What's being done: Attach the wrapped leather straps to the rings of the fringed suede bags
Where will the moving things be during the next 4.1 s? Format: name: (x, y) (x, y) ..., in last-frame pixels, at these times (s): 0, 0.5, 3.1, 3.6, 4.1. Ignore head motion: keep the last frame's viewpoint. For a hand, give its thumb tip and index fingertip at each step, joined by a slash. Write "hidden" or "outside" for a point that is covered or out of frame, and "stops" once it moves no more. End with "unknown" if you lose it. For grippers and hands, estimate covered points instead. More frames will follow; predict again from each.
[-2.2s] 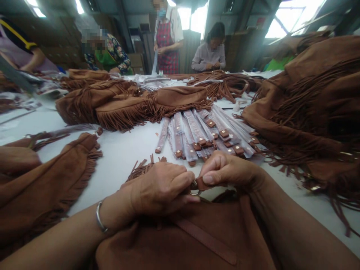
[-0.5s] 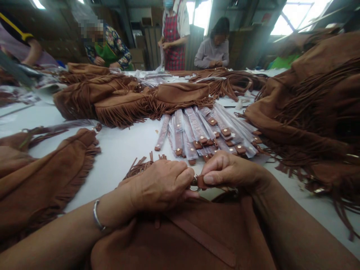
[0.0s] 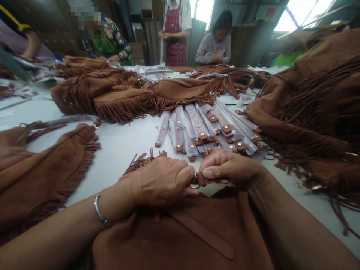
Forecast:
brown fringed suede bag: (177, 236) (179, 235) (178, 232) (132, 196) (114, 207)
plastic-wrapped leather strap: (202, 178) (201, 179) (224, 154) (272, 180) (236, 181)
right hand: (205, 174)/(208, 185) (204, 180)/(213, 191) (259, 172)/(255, 177) (259, 151)/(266, 170) unknown

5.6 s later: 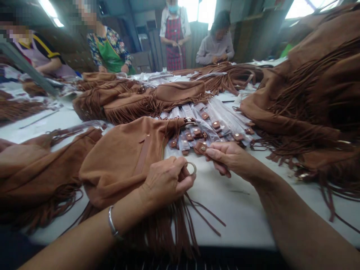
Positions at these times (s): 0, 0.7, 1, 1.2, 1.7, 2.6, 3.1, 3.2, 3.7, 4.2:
brown fringed suede bag: (127, 161) (125, 154) (124, 154) (125, 154) (124, 155) (125, 154) (130, 153) (122, 157) (127, 156) (124, 156)
plastic-wrapped leather strap: (213, 137) (201, 138) (201, 139) (200, 139) (201, 141) (203, 139) (201, 136) (200, 135) (213, 148) (211, 148)
right hand: (207, 147)/(210, 159) (185, 158)/(191, 163) (186, 158)/(192, 165) (185, 159)/(193, 167) (185, 162)/(191, 170) (189, 158)/(192, 169) unknown

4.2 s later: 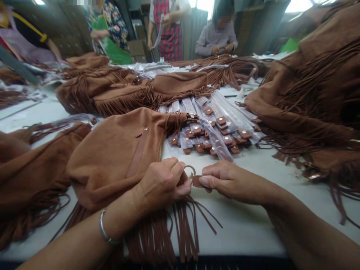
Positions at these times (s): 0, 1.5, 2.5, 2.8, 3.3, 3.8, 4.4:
right hand: (200, 179)/(214, 191) (195, 172)/(200, 179) (194, 176)/(203, 180) (197, 179)/(201, 182) (195, 177)/(199, 181) (196, 174)/(203, 180) (199, 183)/(206, 181)

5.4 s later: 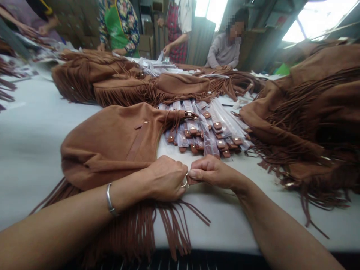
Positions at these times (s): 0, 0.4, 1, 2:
brown fringed suede bag: (112, 146) (109, 149) (120, 151) (117, 149)
plastic-wrapped leather strap: (210, 144) (215, 142) (217, 142) (219, 147)
left hand: (184, 179)/(180, 177) (181, 167)/(177, 167) (184, 179)/(183, 176) (172, 195)/(181, 187)
right hand: (189, 172)/(198, 182) (192, 166)/(198, 177) (194, 179)/(203, 184) (200, 188)/(203, 194)

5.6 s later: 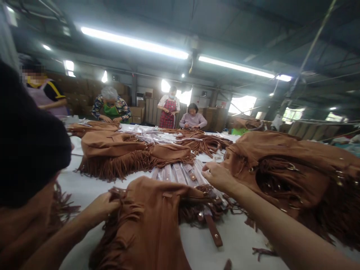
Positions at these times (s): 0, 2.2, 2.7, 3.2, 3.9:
brown fringed suede bag: (149, 225) (144, 218) stops
plastic-wrapped leather strap: hidden hidden hidden (198, 170) outside
right hand: (205, 172)/(204, 172) (164, 180)/(162, 177) unknown

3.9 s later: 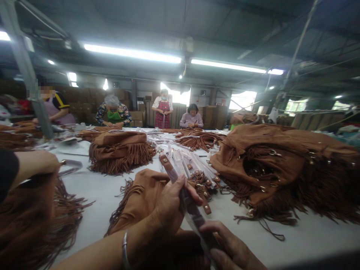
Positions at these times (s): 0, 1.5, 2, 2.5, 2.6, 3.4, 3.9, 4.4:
brown fringed suede bag: (143, 206) (128, 239) (137, 246) (139, 243) (135, 243) (124, 226) (133, 233) (135, 224)
plastic-wrapped leather strap: (188, 206) (208, 203) (218, 229) (204, 211) (201, 208) (202, 203) (195, 205) (193, 213)
left hand: (188, 173)/(190, 188) (193, 186)/(192, 184) (186, 191)/(189, 181) (184, 192)/(189, 183) (183, 190)/(184, 186) (180, 183)/(178, 187) stops
right hand: (213, 250)/(201, 233) (199, 186)/(198, 193) (189, 188)/(192, 192) (186, 180)/(188, 187) (185, 180)/(188, 186) (189, 181)/(190, 185) (185, 178)/(184, 186) (185, 176)/(184, 185)

